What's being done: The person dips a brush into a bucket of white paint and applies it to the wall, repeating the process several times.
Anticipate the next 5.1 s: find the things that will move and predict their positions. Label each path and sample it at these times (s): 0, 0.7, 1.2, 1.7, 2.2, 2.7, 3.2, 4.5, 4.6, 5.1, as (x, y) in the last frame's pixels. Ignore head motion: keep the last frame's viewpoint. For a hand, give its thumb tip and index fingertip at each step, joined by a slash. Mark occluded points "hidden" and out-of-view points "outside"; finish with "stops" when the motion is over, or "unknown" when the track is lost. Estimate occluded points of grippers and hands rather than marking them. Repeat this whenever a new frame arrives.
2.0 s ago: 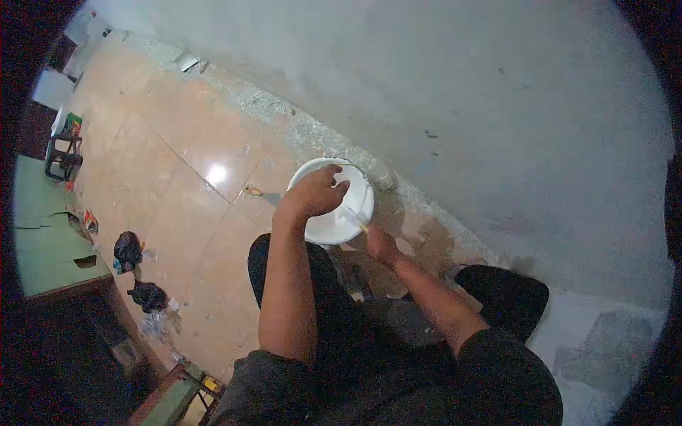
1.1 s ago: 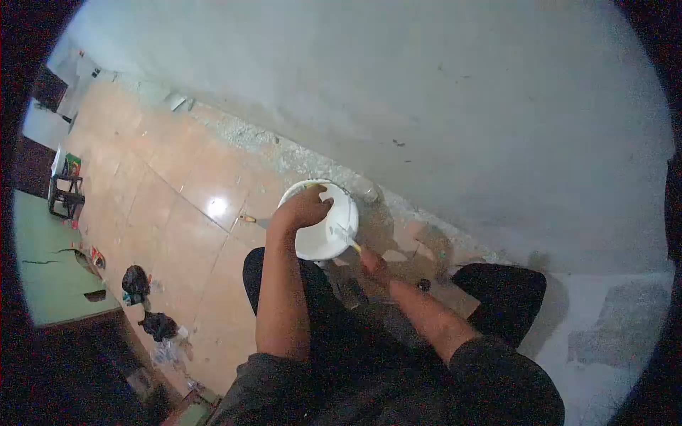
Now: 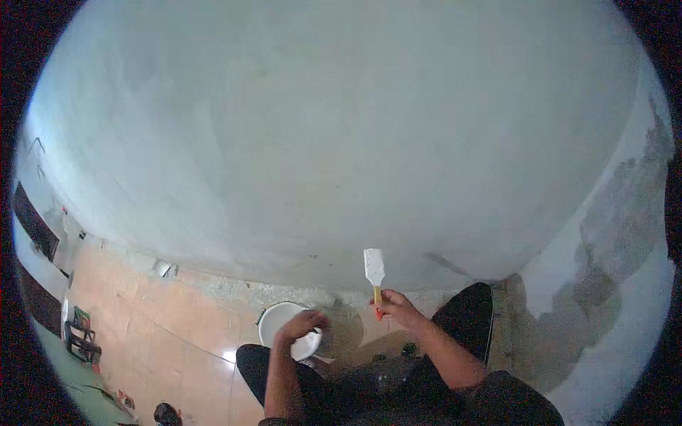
paintbrush with yellow and orange handle: (376, 282) (384, 273) (386, 277) (393, 266) (407, 217) (427, 184) (414, 194) (398, 199) (400, 207) (446, 90)
left hand: (323, 316)/(326, 324) (452, 346)/(448, 345) (359, 259)/(365, 265) (341, 267)/(345, 276) (354, 285)/(359, 287) (395, 293)/(398, 292) (391, 286)/(393, 277) (373, 280)/(379, 284) (375, 284)/(380, 288) (390, 295)/(393, 295)
right hand: (376, 305)/(370, 303) (383, 294)/(381, 292) (384, 293)/(384, 292) (394, 275)/(392, 279) (406, 227)/(400, 235) (429, 189)/(421, 202) (413, 200)/(405, 217) (402, 221)/(407, 208) (403, 225)/(405, 221) (460, 119)/(456, 109)

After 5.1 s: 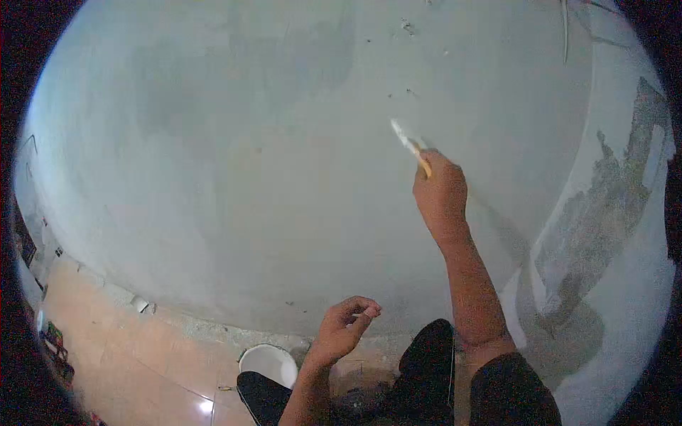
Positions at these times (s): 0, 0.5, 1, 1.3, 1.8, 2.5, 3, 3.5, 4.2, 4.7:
paintbrush with yellow and orange handle: (411, 147) (393, 252) (424, 164) (401, 241) (429, 205) (398, 261) (408, 159) (374, 253) (366, 186) (369, 272)
left hand: (374, 308)/(376, 311) (384, 316)/(385, 315) (395, 316)/(395, 318) (396, 316)/(397, 316) (410, 321)/(411, 320) (415, 318)/(415, 318) (408, 317)/(407, 317) (394, 323)/(392, 322) (377, 324)/(377, 322) (374, 335)/(374, 333)
right hand: (422, 168)/(419, 161) (403, 265)/(400, 257) (432, 184)/(431, 180) (409, 260)/(410, 246) (440, 209)/(440, 207) (403, 271)/(402, 265) (417, 180)/(418, 177) (378, 261)/(379, 256) (371, 208)/(372, 201) (372, 281)/(371, 278)

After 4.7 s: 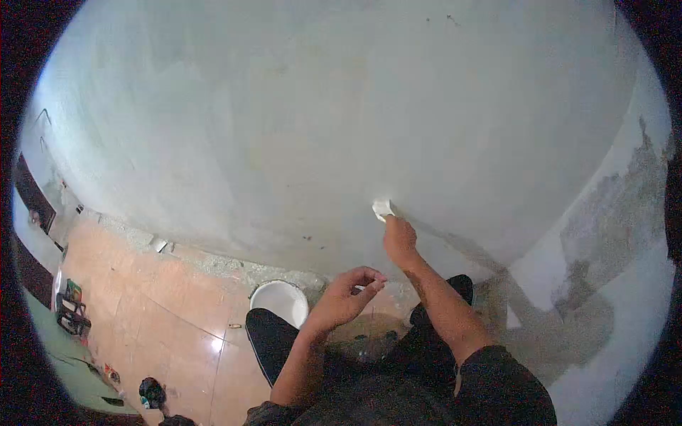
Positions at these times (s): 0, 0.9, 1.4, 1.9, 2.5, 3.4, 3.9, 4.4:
paintbrush with yellow and orange handle: (387, 215) (359, 291) (339, 290) (327, 297) (325, 301) (308, 301) (296, 311) (292, 307)
left hand: (381, 284)/(381, 281) (337, 301)/(336, 301) (318, 307)/(317, 307) (309, 307)/(307, 307) (304, 306)/(303, 305) (272, 299)/(270, 297) (262, 308)/(259, 310) (265, 297)/(265, 295)
right hand: (389, 225)/(389, 222) (364, 293)/(369, 290) (342, 293)/(347, 292) (329, 299)/(334, 299) (328, 304)/(332, 302) (311, 303)/(316, 305) (300, 314)/(304, 314) (293, 303)/(295, 308)

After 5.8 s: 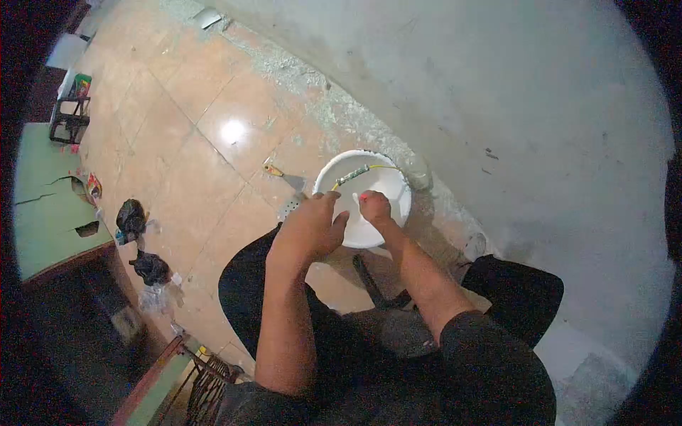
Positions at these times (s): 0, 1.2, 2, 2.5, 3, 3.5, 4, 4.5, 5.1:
paintbrush with yellow and orange handle: (358, 200) (356, 229) (388, 226) (435, 232) (530, 275) (543, 286) (560, 256) (554, 249) (627, 349)
left hand: (344, 215)/(334, 198) (356, 217)/(346, 198) (383, 229)/(373, 209) (374, 274)/(362, 271) (511, 304)/(505, 288) (521, 307)/(513, 291) (501, 260)/(499, 251) (510, 268)/(506, 259) (559, 357)/(564, 342)
right hand: (359, 198)/(363, 200) (363, 234)/(366, 231) (392, 251)/(399, 242) (430, 252)/(425, 251) (512, 302)/(507, 292) (524, 312)/(525, 295) (548, 282)/(548, 271) (537, 278)/(548, 265) (601, 373)/(605, 364)

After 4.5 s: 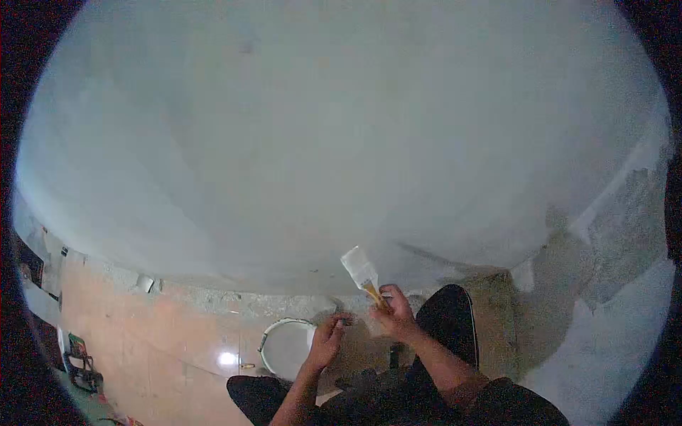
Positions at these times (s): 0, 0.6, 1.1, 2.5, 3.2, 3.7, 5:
paintbrush with yellow and orange handle: (367, 282) (429, 281) (435, 337) hidden (379, 157) (385, 170) (345, 166)
left hand: (343, 323)/(347, 318) (360, 351)/(366, 338) (360, 403)/(364, 379) (382, 407)/(388, 375) (367, 391)/(372, 365) (382, 394)/(389, 368) (366, 417)/(375, 393)
right hand: (373, 308)/(379, 292) (444, 317)/(438, 308) (457, 357)/(445, 333) unknown

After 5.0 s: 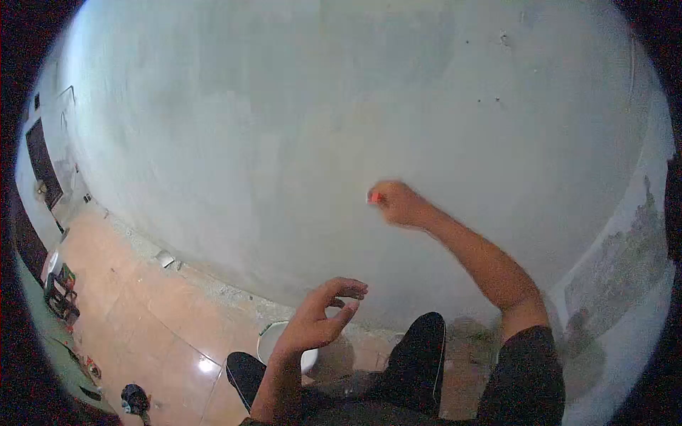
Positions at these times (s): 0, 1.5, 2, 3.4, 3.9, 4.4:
paintbrush with yellow and orange handle: (373, 198) (364, 220) (384, 192) (380, 257) (388, 216) (362, 277)
right hand: (377, 201)/(377, 200) (364, 239)/(366, 232) (395, 199)/(389, 195) (379, 272)/(379, 267) (388, 232)/(384, 223) (362, 289)/(360, 283)

